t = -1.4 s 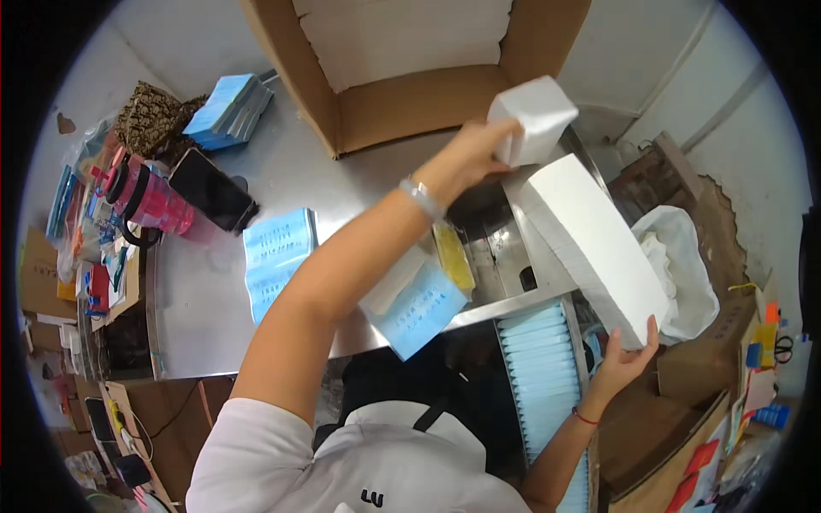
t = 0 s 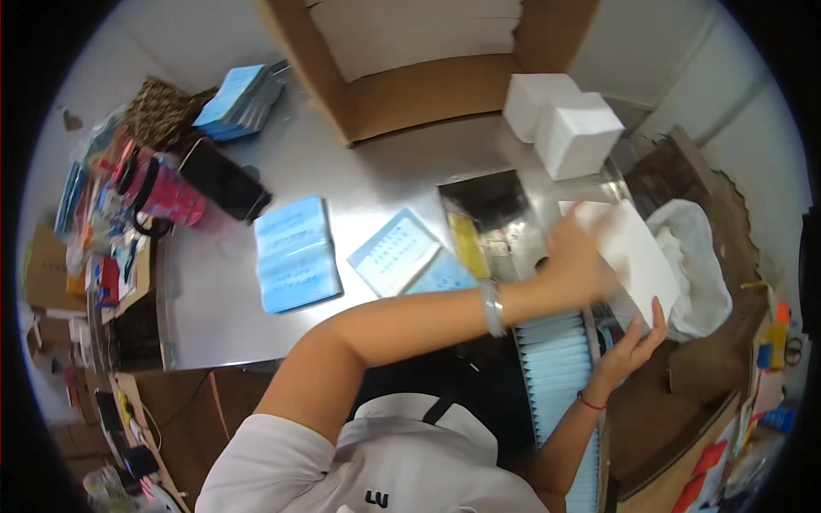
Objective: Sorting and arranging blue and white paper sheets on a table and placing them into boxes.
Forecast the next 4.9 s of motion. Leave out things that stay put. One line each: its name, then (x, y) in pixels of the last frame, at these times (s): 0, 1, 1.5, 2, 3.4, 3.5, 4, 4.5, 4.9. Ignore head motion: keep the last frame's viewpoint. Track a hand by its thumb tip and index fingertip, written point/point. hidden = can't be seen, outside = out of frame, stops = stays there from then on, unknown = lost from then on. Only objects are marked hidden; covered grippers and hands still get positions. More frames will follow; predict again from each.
white tissue stack: (608, 237) (568, 168) stops
white tissue stack: (645, 292) (567, 235) stops
blue printed plastic sleeve: (410, 260) (415, 273) (443, 277) (473, 241) hidden hidden hidden hidden hidden
blue printed plastic sleeve: (296, 254) (296, 254) (296, 254) (296, 254) (430, 280) (428, 281) (433, 275) (444, 283) (463, 227)
folded white tissue: (396, 254) (380, 249) (436, 314) hidden hidden hidden hidden hidden hidden
folded white tissue: hidden (594, 215) (461, 278) hidden hidden hidden hidden hidden hidden
folded white tissue: hidden hidden hidden hidden (583, 227) (449, 290) (428, 252) (454, 318) hidden
folded white tissue: hidden hidden hidden hidden hidden hidden (577, 221) (501, 270) (465, 226)
left hand: (606, 244)/(584, 192) (410, 297)/(409, 266) (427, 313)/(432, 274) (360, 315)/(353, 272) (420, 314)/(425, 281) (412, 317)/(419, 279) (421, 312)/(424, 280) (420, 317)/(430, 282) (449, 336)/(468, 302)
right hand: (633, 308)/(650, 292) (571, 238)/(580, 223) (496, 294)/(487, 267) (514, 238)/(518, 226) (568, 250)/(565, 225) (490, 298)/(479, 276) (565, 249)/(566, 230) (513, 287)/(506, 262) (472, 240)/(476, 234)

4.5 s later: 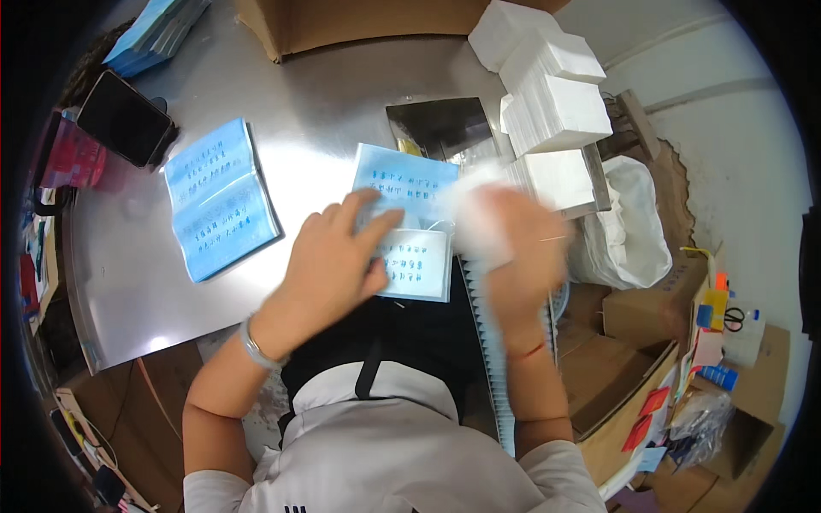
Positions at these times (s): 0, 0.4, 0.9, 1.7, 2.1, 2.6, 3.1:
blue printed plastic sleeve: (403, 223) (422, 160) (471, 174) hidden hidden hidden hidden
blue printed plastic sleeve: (222, 200) (222, 200) (216, 192) (366, 221) (373, 218) (396, 211) (360, 188)
folded white tissue: (477, 212) (425, 158) hidden hidden hidden hidden hidden
folded white tissue: hidden hidden (554, 167) (384, 214) hidden hidden hidden
folded white tissue: hidden hidden hidden hidden (548, 170) (422, 204) hidden
left hand: (372, 263)/(386, 222) (413, 287)/(439, 247) (221, 217)/(208, 205) (363, 270)/(374, 240) (399, 243)/(376, 196) (382, 253)/(403, 203) (95, 172)/(77, 190)
right hand: (490, 232)/(485, 203) (433, 175)/(437, 169) (530, 187)/(538, 170) (450, 218)/(441, 192) (532, 191)/(538, 169) (408, 225)/(398, 204) (305, 475)/(285, 462)

